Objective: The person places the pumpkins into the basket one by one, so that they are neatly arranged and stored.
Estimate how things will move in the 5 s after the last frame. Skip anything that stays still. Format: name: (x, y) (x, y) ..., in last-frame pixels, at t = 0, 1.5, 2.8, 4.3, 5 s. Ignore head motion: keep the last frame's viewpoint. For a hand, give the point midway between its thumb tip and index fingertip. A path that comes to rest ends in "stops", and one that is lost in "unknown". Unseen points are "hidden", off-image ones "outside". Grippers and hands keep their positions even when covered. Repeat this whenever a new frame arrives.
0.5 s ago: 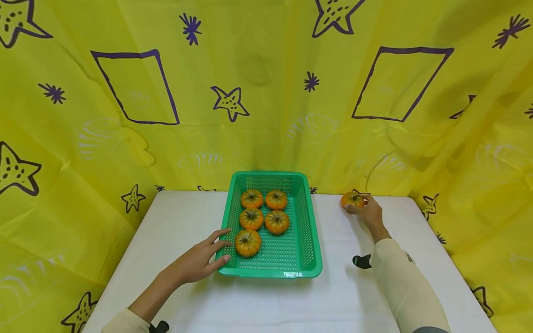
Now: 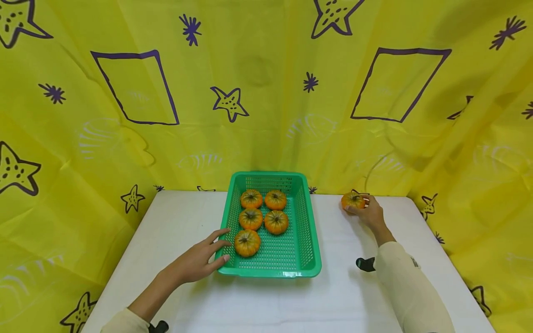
small orange pumpkin: (352, 203) (345, 197) (312, 186) (285, 192) (279, 195)
right hand: (360, 202) (352, 196) (318, 185) (288, 190) (282, 194)

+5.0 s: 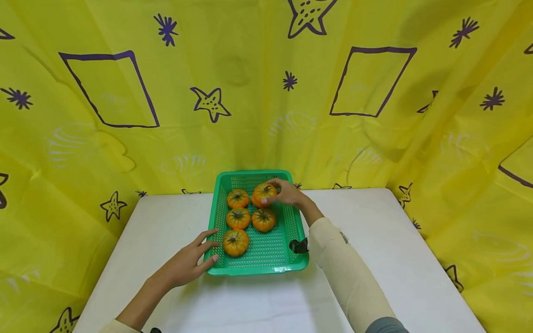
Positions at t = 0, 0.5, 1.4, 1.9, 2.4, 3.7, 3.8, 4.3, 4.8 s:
small orange pumpkin: (266, 193) (265, 195) (263, 199) (263, 201) (263, 205) (262, 217) stops
small orange pumpkin: (264, 220) (264, 220) (264, 220) (264, 223) (265, 228) (269, 240) stops
right hand: (269, 192) (267, 193) (267, 197) (266, 200) (266, 204) (265, 216) stops

